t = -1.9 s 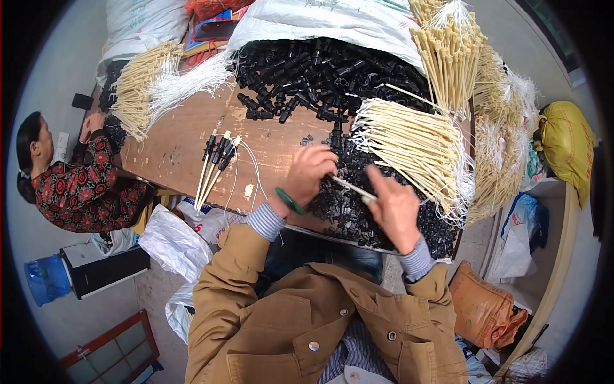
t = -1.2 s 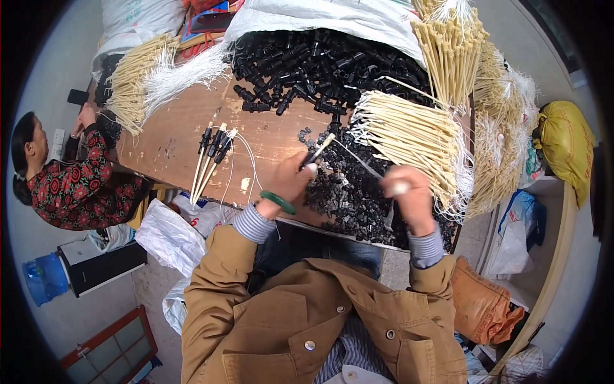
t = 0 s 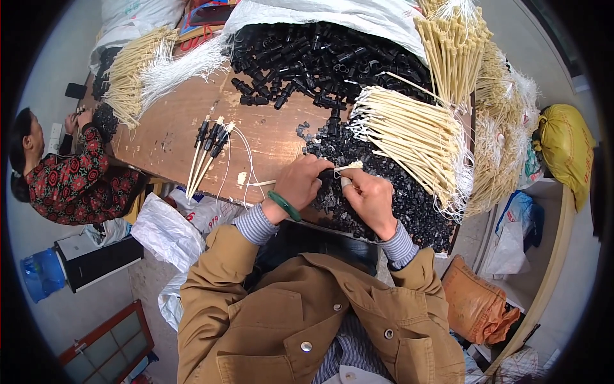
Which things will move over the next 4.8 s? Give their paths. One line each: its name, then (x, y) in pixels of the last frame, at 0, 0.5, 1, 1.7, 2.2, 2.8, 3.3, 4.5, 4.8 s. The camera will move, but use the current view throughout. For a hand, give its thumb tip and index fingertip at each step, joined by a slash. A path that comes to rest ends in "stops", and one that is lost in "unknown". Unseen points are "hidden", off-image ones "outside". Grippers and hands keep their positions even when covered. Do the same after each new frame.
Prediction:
cream plastic stick with white string: (305, 176) (315, 171) (307, 178) (306, 184) (316, 183) (322, 182) (320, 173) (318, 170) (316, 176)
black plastic tube connector: (324, 173) (324, 168) (327, 175) (330, 179) (333, 182) (338, 182) hidden hidden (337, 178)
left hand: (313, 182)/(329, 166) (322, 181)/(334, 163) (315, 185)/(330, 167) (322, 184)/(328, 182) (290, 127)/(299, 120) (300, 142)/(307, 133) (338, 183)/(353, 174) (336, 181)/(348, 170) (327, 187)/(341, 173)
right hand: (349, 182)/(345, 177) (347, 183)/(343, 176) (347, 184)/(343, 175) (337, 191)/(332, 180) (346, 182)/(340, 177) (353, 179)/(346, 178) (346, 180)/(342, 173) (353, 180)/(346, 177) (361, 180)/(354, 166)

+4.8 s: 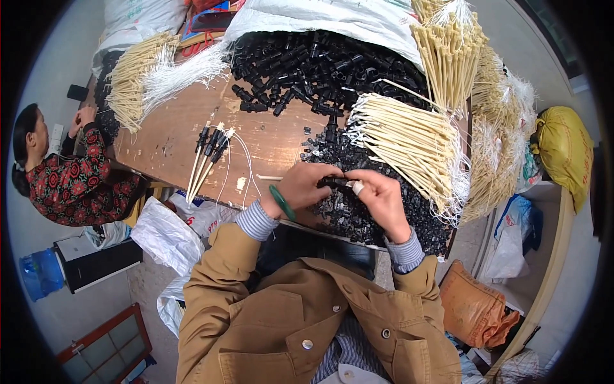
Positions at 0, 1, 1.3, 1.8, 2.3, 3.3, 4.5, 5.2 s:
cream plastic stick with white string: (313, 180) (278, 191) (195, 164) (191, 162) stops
black plastic tube connector: (333, 182) (232, 148) (209, 141) (194, 140) stops
cream plastic stick with white string: hidden hidden hidden hidden (369, 155) (301, 159) (303, 173) (312, 179)
black plastic tube connector: hidden hidden hidden hidden (328, 137) (305, 156) hidden (315, 178)
left hand: (324, 192)/(338, 178) (305, 193)/(313, 186) (207, 144)/(203, 134) (308, 140)/(319, 129) (314, 131)/(328, 120) (309, 169)/(310, 158) (316, 181)/(333, 167) (321, 183)/(327, 175)
right hand: (357, 185)/(350, 171) (324, 197)/(322, 186) (316, 183)/(312, 165) (397, 175)/(397, 170) (395, 178)/(391, 173) (358, 184)/(362, 177) (341, 184)/(336, 173) (339, 183)/(335, 175)

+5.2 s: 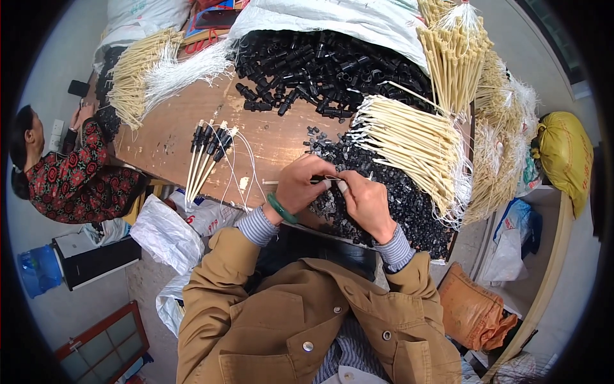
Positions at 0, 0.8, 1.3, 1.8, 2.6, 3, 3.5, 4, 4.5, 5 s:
cream plastic stick with white string: (317, 180) (319, 188) (329, 182) (320, 183) (318, 176) (322, 168) (307, 186) (293, 190) (281, 189) (214, 164)
black plastic tube connector: (320, 180) (335, 184) (340, 182) (333, 178) (321, 172) (340, 177) (322, 185) (310, 186) (269, 171) (227, 157)
left hand: (326, 185)/(332, 177) (300, 145)/(309, 135) (311, 155)/(321, 140) (338, 183)/(351, 174) (323, 173)/(326, 171) (325, 179)/(337, 169) (314, 189)/(324, 175) (306, 191)/(310, 182) (301, 188)/(306, 180) (222, 155)/(224, 151)
right hand: (344, 185)/(340, 177) (347, 185)/(344, 187) (354, 178)/(350, 180) (349, 185)/(347, 184) (344, 184)/(343, 178) (353, 189)/(348, 175) (340, 195)/(331, 179) (331, 196)/(318, 181) (326, 194)/(318, 180) (294, 177)/(293, 172)

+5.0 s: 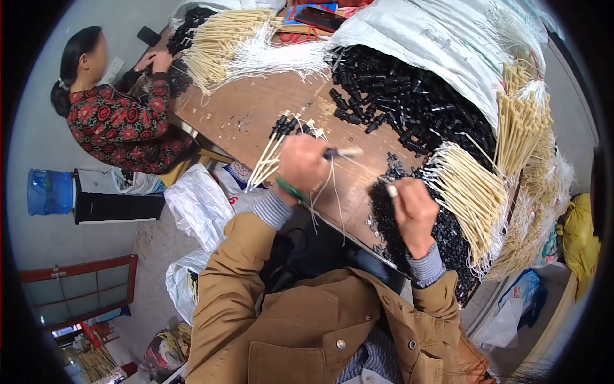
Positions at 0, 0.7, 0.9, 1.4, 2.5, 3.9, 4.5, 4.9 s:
cream plastic stick with white string: (268, 148) (268, 148) (268, 148) (268, 148) (301, 156) (273, 151) stops
black plastic tube connector: (279, 126) (279, 126) (279, 126) (279, 126) (324, 146) (288, 130) stops
cream plastic stick with white string: (312, 156) (260, 142) (262, 145) (265, 139) (298, 151) (263, 146) stops
black plastic tube connector: (329, 154) (273, 125) (275, 125) (280, 121) (324, 143) (278, 126) stops
cream plastic stick with white string: hidden hidden hidden hidden hidden (464, 210) (437, 194) (432, 200)
black plastic tube connector: hidden hidden hidden hidden hidden (382, 117) (406, 173) (408, 182)
left hand: (325, 150)/(327, 147) (271, 125)/(266, 117) (270, 126)/(267, 118) (279, 128)/(279, 114) (322, 154)/(328, 138) (382, 125)/(384, 116) (399, 176)/(412, 171) (406, 183)/(418, 183)
right hand: (393, 191)/(394, 187) (422, 215)/(421, 210) (417, 216)/(414, 211) (398, 211)/(394, 204) (367, 193)/(361, 190) (472, 215)/(473, 213) (448, 207)/(449, 202) (454, 213)/(454, 207)

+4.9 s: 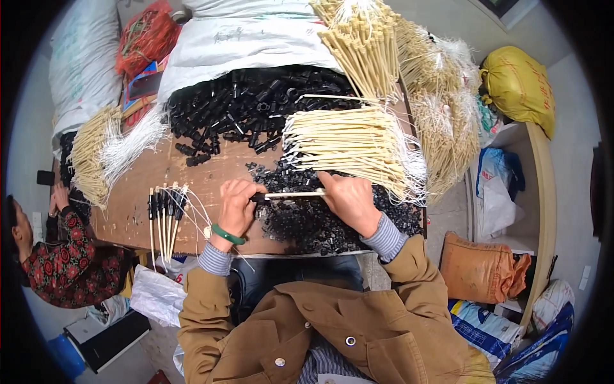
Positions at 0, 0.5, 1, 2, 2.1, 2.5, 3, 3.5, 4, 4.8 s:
cream plastic stick with white string: (296, 194) (254, 215) (258, 231) (265, 235) (265, 235) (267, 236) (260, 233) (255, 227) (256, 231) (258, 242)
black plastic tube connector: (257, 197) (261, 206) (264, 216) (270, 227) (270, 227) (272, 229) (270, 226) (267, 220) (272, 223) (276, 229)
left hand: (257, 199)/(267, 191) (279, 212)/(283, 200) (271, 225)/(272, 220) (272, 239)/(267, 233) (272, 240)/(267, 234) (273, 242)/(268, 236) (263, 238)/(268, 220) (262, 233)/(267, 213) (264, 235)/(271, 213) (266, 239)/(269, 234)
right hand: (328, 189)/(324, 183) (296, 202)/(291, 194) (290, 236)/(282, 228) (291, 246)/(286, 241) (290, 247)/(285, 242) (292, 246)/(288, 242) (302, 237)/(297, 232) (292, 220)/(286, 216) (291, 227)/(282, 220) (279, 240)/(271, 235)

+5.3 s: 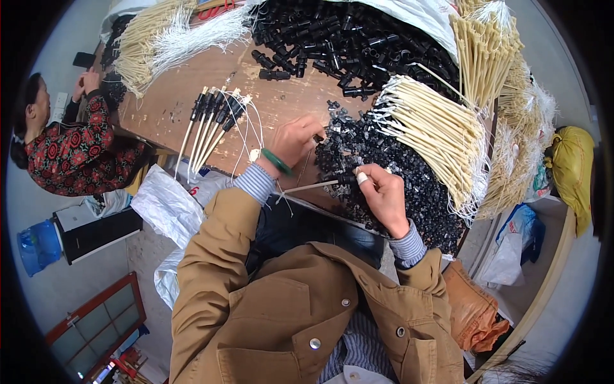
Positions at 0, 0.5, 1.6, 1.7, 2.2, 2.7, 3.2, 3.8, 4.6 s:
cream plastic stick with white string: (332, 182) (336, 177) (327, 174) (327, 176) (330, 165) (335, 178) (304, 178) (220, 138) (215, 126)
black plastic tube connector: (347, 180) (352, 176) hidden hidden (340, 167) (353, 173) (334, 175) (239, 122) (230, 104)
left hand: (310, 137)/(322, 131) (309, 138)/(318, 130) (349, 176)/(362, 174) (348, 176)/(360, 174) (332, 168)/(342, 162) (342, 183)/(355, 173) (321, 179)/(335, 162) (235, 127)/(236, 112) (349, 107)/(364, 98)
right hand: (363, 177)/(358, 174) (367, 175)/(362, 173) (354, 175)/(348, 171) (352, 176)/(347, 171) (352, 173)/(349, 165) (364, 170)/(360, 163) (347, 180)/(342, 169) (348, 151)/(348, 135) (436, 157)/(437, 151)

